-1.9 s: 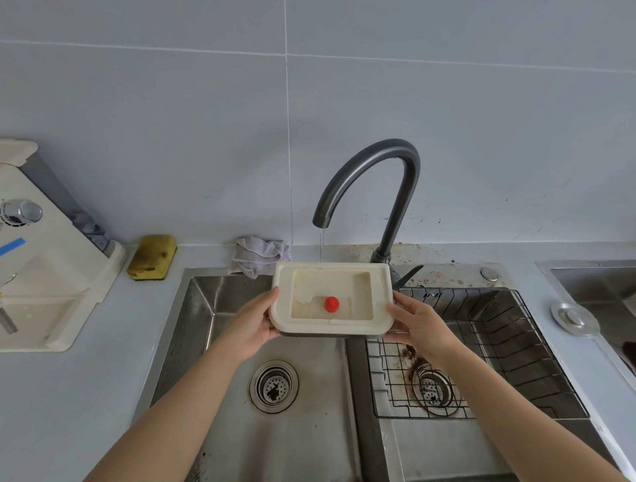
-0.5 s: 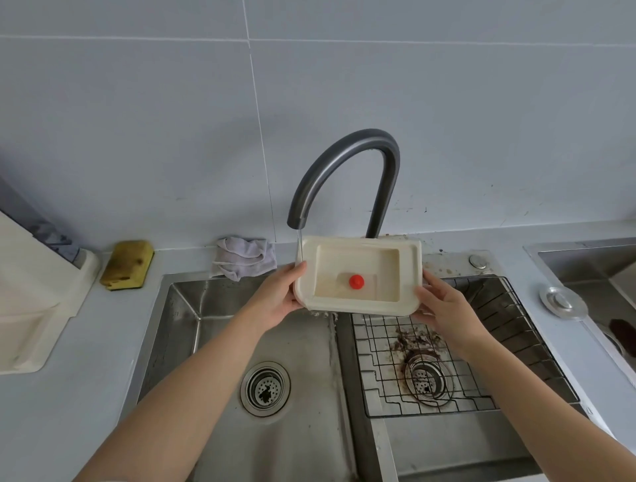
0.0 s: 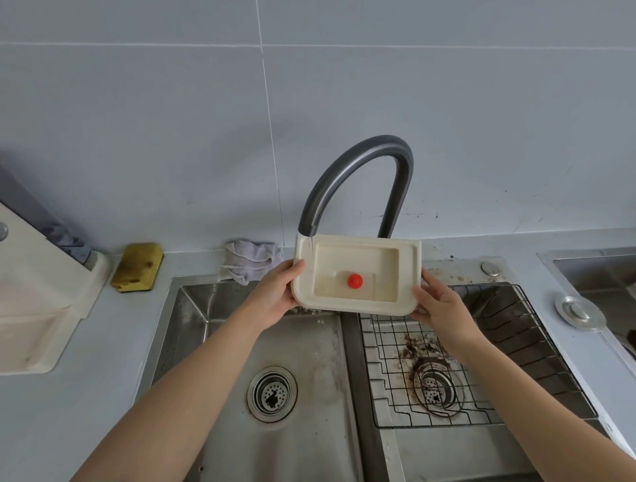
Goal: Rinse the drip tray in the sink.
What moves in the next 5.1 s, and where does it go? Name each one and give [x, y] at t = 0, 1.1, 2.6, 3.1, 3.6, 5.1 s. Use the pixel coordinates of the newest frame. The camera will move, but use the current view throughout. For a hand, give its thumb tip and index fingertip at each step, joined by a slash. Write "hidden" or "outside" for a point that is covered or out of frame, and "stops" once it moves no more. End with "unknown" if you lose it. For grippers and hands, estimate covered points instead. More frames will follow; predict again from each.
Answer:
cream drip tray with red float: [357, 275] [313, 298] [346, 266] [336, 256] [319, 244] [294, 282]
left hand: [305, 261]/[315, 260] [264, 286]/[272, 283] [302, 241]/[308, 240] [289, 228]/[297, 228] [268, 217]/[277, 211] [244, 301]/[253, 293]
right hand: [412, 287]/[407, 261] [364, 314]/[359, 292] [391, 298]/[388, 277] [379, 287]/[378, 265] [361, 274]/[360, 254] [349, 266]/[342, 247]

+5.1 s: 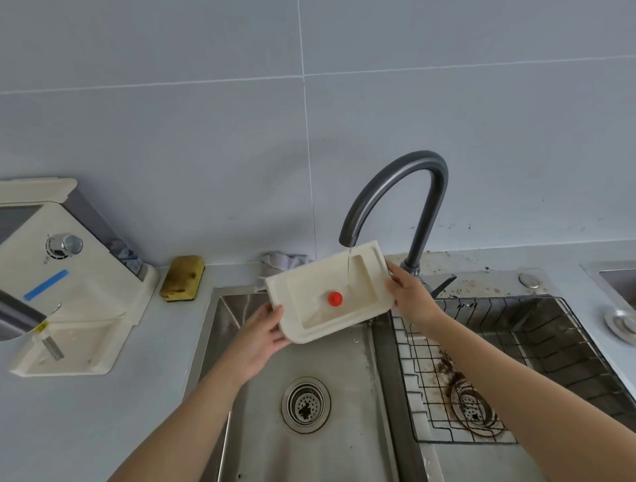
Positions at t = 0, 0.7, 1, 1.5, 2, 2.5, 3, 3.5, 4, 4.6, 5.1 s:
cream drip tray with red float: [331, 292] [319, 308] [312, 296] [326, 269] [346, 256] [365, 257] [365, 244] [337, 242] [309, 257] [286, 289] [318, 316]
left hand: [284, 309]/[292, 302] [289, 357]/[299, 338] [284, 340]/[293, 330] [298, 313]/[306, 305] [317, 296]/[324, 288] [331, 290]/[336, 282] [322, 267]/[325, 258] [293, 258]/[299, 252] [259, 269]/[268, 264] [240, 294]/[248, 290] [274, 322]/[280, 314]
right hand: [385, 277]/[376, 258] [362, 265]/[351, 255] [358, 253]/[348, 268] [372, 225]/[357, 224] [397, 213]/[383, 203] [424, 224]/[410, 209] [430, 224]/[421, 206] [402, 224]/[393, 209] [369, 244]/[363, 230] [342, 282]/[329, 275] [375, 310]/[361, 303]

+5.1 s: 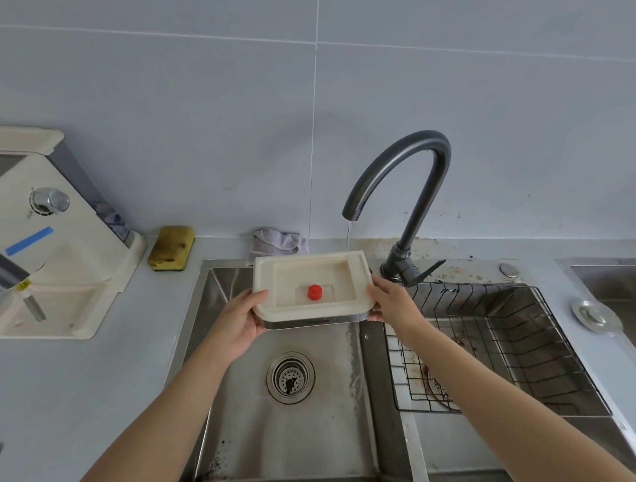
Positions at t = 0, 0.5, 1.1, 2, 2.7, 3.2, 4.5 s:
cream drip tray with red float: [313, 289] [342, 303] [351, 291] [349, 284] [306, 302] [292, 312] [302, 347]
left hand: [269, 293]/[275, 286] [299, 305]/[304, 293] [307, 293]/[313, 283] [304, 286]/[311, 276] [255, 299]/[259, 282] [271, 313]/[240, 279] [276, 298]/[252, 313]
right hand: [368, 286]/[355, 280] [397, 309]/[388, 293] [416, 253]/[440, 259] [406, 252]/[439, 251] [336, 338]/[340, 291] [326, 327]/[322, 320] [333, 332]/[330, 371]

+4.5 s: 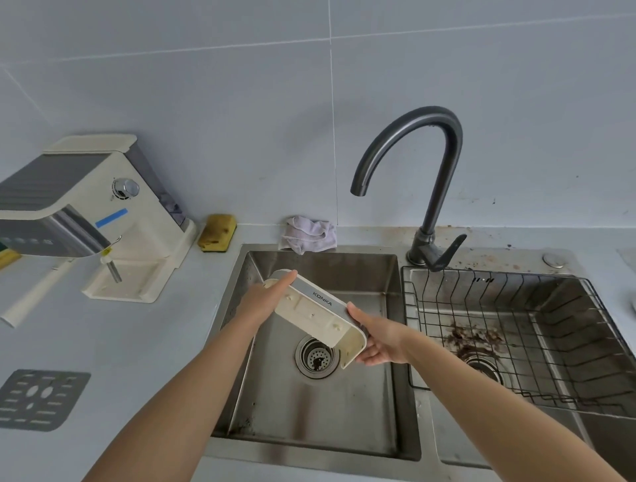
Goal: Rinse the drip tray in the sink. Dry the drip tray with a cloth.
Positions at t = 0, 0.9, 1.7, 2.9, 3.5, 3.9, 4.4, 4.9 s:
cream drip tray with red float: [318, 317] [279, 285] [270, 274] [276, 268] [275, 271] [245, 263] [265, 267] [269, 276]
pale lilac cloth: [308, 235] [308, 235] [301, 233] [258, 246] [250, 267] [245, 282] [285, 250] [262, 255]
left hand: [294, 269]/[277, 285] [244, 265]/[255, 271] [239, 271]/[249, 266] [250, 265]/[246, 267] [222, 255]/[257, 250] [214, 256]/[246, 262] [239, 268]/[255, 260] [243, 273]/[253, 267]
right hand: [346, 304]/[345, 343] [296, 310]/[315, 288] [297, 258]/[293, 228] [248, 229]/[257, 219] [237, 260]/[253, 259] [225, 278]/[239, 287] [266, 236]/[279, 244] [263, 260]/[247, 244]

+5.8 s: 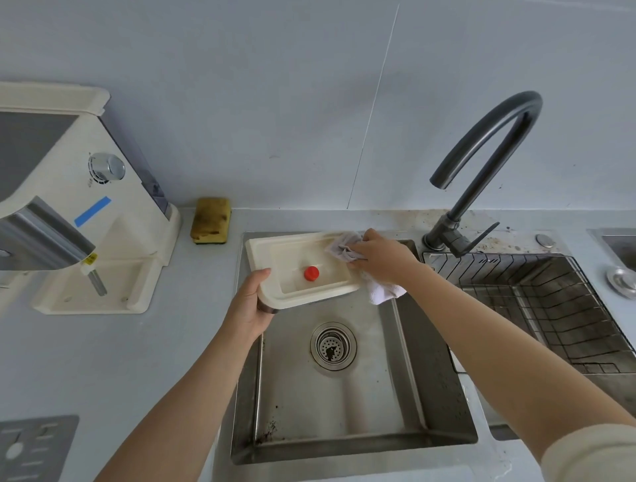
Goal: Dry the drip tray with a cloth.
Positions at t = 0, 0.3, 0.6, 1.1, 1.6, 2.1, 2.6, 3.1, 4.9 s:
cream drip tray with red float: [305, 268] [296, 262] [297, 258] [305, 271] [316, 277] [316, 275] [317, 289] [319, 284] [305, 245]
pale lilac cloth: [364, 265] [367, 290] [343, 296] [352, 266] [329, 285] [326, 305] [330, 285] [339, 288] [319, 255]
left hand: [278, 268]/[275, 259] [272, 263]/[268, 251] [279, 262]/[277, 249] [287, 266]/[284, 261] [295, 274]/[297, 264] [292, 270]/[304, 269] [286, 282]/[295, 273] [292, 272]/[296, 272] [280, 257]/[305, 251]
right hand: [349, 257]/[355, 256] [339, 273]/[348, 278] [315, 282]/[335, 289] [334, 237]/[342, 257] [303, 256]/[312, 273] [289, 278]/[306, 299] [301, 264]/[317, 274] [312, 270]/[327, 279] [298, 271]/[297, 244]

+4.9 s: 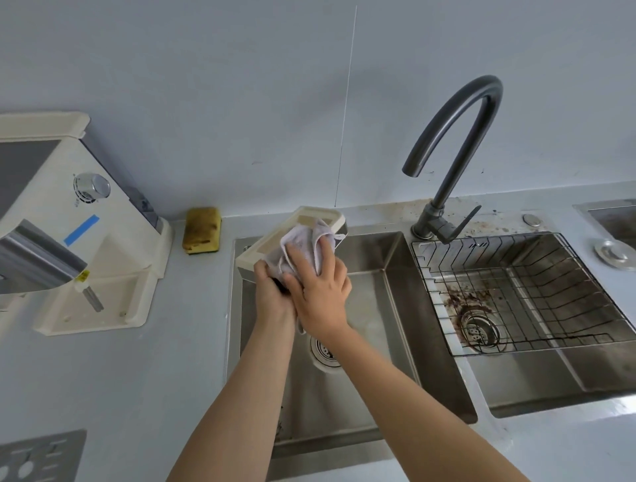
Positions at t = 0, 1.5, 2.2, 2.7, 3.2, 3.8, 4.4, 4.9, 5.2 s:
cream drip tray with red float: [290, 244] [279, 283] [283, 280] [281, 274] [280, 274] [278, 296] [262, 343] [202, 417] [164, 449]
pale lilac cloth: [303, 252] [352, 267] [323, 223] [292, 220] [301, 221] stops
left hand: [267, 259]/[291, 250] [237, 295]/[257, 275] [249, 288]/[262, 276] [247, 282]/[261, 274] [246, 280]/[260, 272] [234, 294]/[246, 285] [216, 385]/[214, 316] outside/[144, 403] outside/[119, 429]
right hand: [283, 269]/[282, 244] [338, 236]/[326, 259] [312, 225]/[303, 219] [297, 236]/[283, 215] [300, 237]/[301, 196] [310, 338]/[331, 253] [309, 376]/[317, 290] [252, 455]/[251, 359] outside/[228, 380]

